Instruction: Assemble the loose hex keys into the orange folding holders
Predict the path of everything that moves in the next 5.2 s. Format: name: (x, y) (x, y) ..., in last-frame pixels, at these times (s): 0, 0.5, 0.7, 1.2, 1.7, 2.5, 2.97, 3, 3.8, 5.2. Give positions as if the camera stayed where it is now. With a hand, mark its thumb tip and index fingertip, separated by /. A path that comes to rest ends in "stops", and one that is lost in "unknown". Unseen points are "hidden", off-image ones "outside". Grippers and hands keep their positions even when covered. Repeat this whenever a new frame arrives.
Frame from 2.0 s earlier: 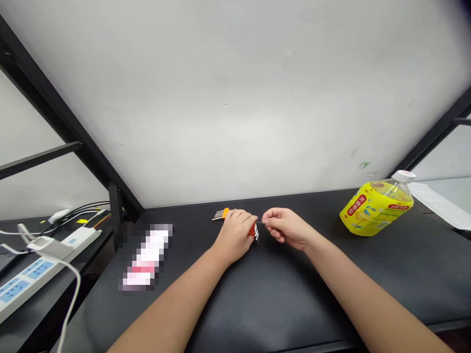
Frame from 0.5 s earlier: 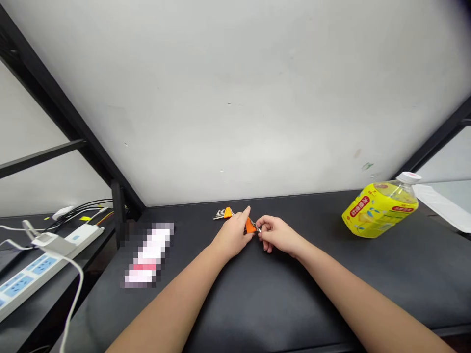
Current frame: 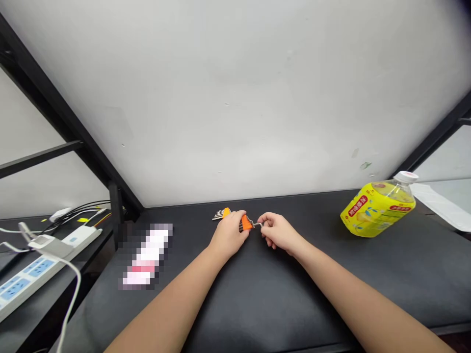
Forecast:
left hand: (245, 229)/(247, 212) (242, 224)/(242, 212) (246, 225)/(244, 212) (248, 227)/(248, 214) (244, 225)/(245, 212) (251, 226)/(249, 212) (247, 225)/(247, 212) (246, 225)/(246, 212) (251, 229)/(253, 216) (253, 230)/(253, 223)
right hand: (263, 233)/(259, 225) (276, 229)/(272, 226) (268, 223)/(268, 223) (257, 229)/(253, 228) (271, 215)/(268, 216) (267, 225)/(266, 224) (274, 221)/(269, 219) (276, 222)/(271, 220) (258, 226)/(255, 220) (257, 225)/(252, 219)

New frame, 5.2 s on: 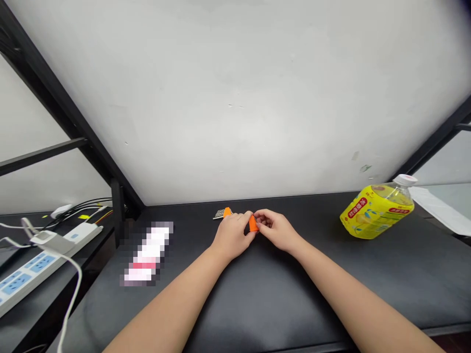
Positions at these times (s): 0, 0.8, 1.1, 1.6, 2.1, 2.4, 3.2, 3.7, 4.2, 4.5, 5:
silver hex key: (258, 219) (267, 223) (264, 224) (264, 224) (264, 224) (264, 224) (264, 224) (264, 224) hidden hidden hidden
silver hex key: hidden hidden hidden (257, 217) (269, 218) (267, 223) (265, 224) (264, 224) hidden hidden hidden
thin silver hex key: hidden hidden hidden hidden hidden hidden (257, 216) (267, 213) (266, 224) hidden hidden
left hand: (253, 230)/(254, 223) (251, 229)/(251, 217) (254, 231)/(253, 219) (256, 232)/(255, 224) (251, 228)/(251, 216) (251, 228)/(252, 215) (255, 230)/(257, 220) (249, 228)/(251, 214) stops
right hand: (258, 225)/(252, 219) (278, 224)/(275, 227) (276, 222)/(270, 224) (259, 224)/(255, 219) (279, 219)/(273, 218) (275, 227)/(272, 227) (259, 222)/(256, 218) (276, 217)/(270, 215) (276, 223)/(270, 226) (270, 231)/(268, 227) (270, 232)/(269, 234)

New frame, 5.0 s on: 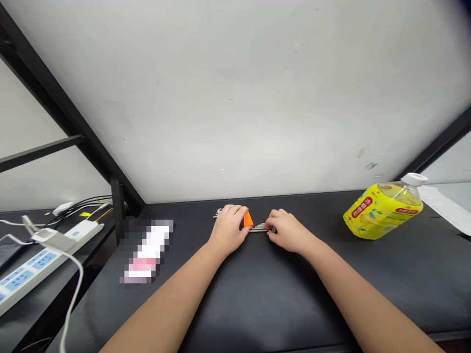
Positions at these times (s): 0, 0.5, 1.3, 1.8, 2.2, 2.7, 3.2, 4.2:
silver hex key: (260, 230) (260, 218) (262, 230) (253, 228) stops
right hand: (271, 230)/(269, 233) (273, 222)/(270, 222) (260, 224)/(260, 223) (273, 234)/(271, 235) (270, 223)/(269, 224) (266, 225)/(255, 228) (271, 226)/(267, 229) (267, 220)/(265, 224)

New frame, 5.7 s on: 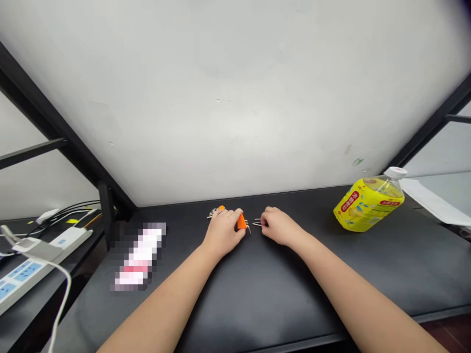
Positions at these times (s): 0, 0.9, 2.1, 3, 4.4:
right hand: (267, 225)/(265, 229) (259, 222)/(253, 225) (267, 220)/(261, 221) (261, 221)/(255, 225) (270, 220)/(267, 225)

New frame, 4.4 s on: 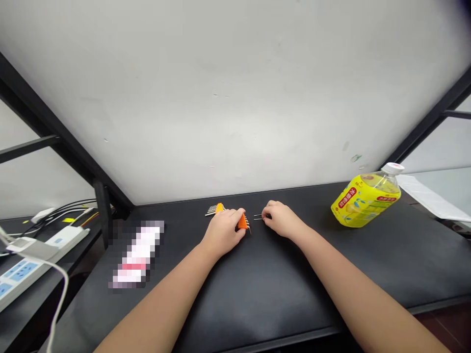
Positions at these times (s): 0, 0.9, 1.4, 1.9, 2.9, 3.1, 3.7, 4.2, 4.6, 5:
silver hex key: (258, 215) (255, 216) (256, 210) (249, 211) (249, 216) (249, 215) hidden hidden hidden hidden
right hand: (268, 218)/(265, 222) (263, 224)/(259, 227) (256, 213)/(255, 203) (253, 208)/(253, 206) (249, 218)/(248, 222) (248, 215)/(246, 217) (269, 218)/(265, 221) (262, 219)/(260, 222) (258, 215)/(252, 220) (259, 215)/(253, 220)

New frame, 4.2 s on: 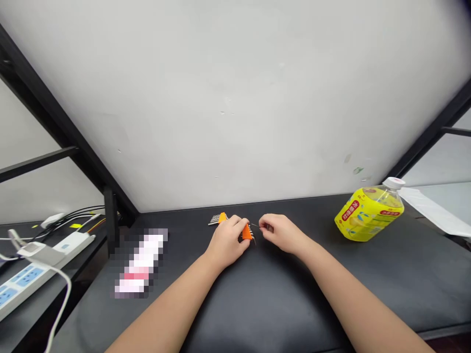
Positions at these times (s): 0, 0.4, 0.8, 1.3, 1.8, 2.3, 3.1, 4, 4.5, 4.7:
orange hex key holder: (247, 232) (248, 235) (249, 234) (249, 235) (250, 236) (249, 237) (252, 235) (259, 228) (270, 224) (277, 217)
orange hex key holder: (222, 217) (222, 217) (222, 217) (222, 217) (222, 217) (222, 217) (222, 217) (224, 220) (225, 221) (228, 225)
left hand: (245, 237)/(251, 225) (246, 239)/(252, 229) (247, 240)/(253, 229) (248, 240)/(253, 229) (249, 241)/(254, 230) (248, 242)/(253, 232) (251, 240)/(255, 232) (241, 229)/(244, 216) (224, 226)/(229, 220) (228, 230)/(230, 217)
right hand: (266, 229)/(264, 232) (262, 225)/(256, 230) (263, 225)/(257, 230) (265, 224)/(260, 229) (265, 226)/(260, 230) (265, 231)/(257, 235) (255, 228)/(257, 231) (260, 226)/(261, 228) (269, 227)/(264, 224) (275, 222)/(270, 217)

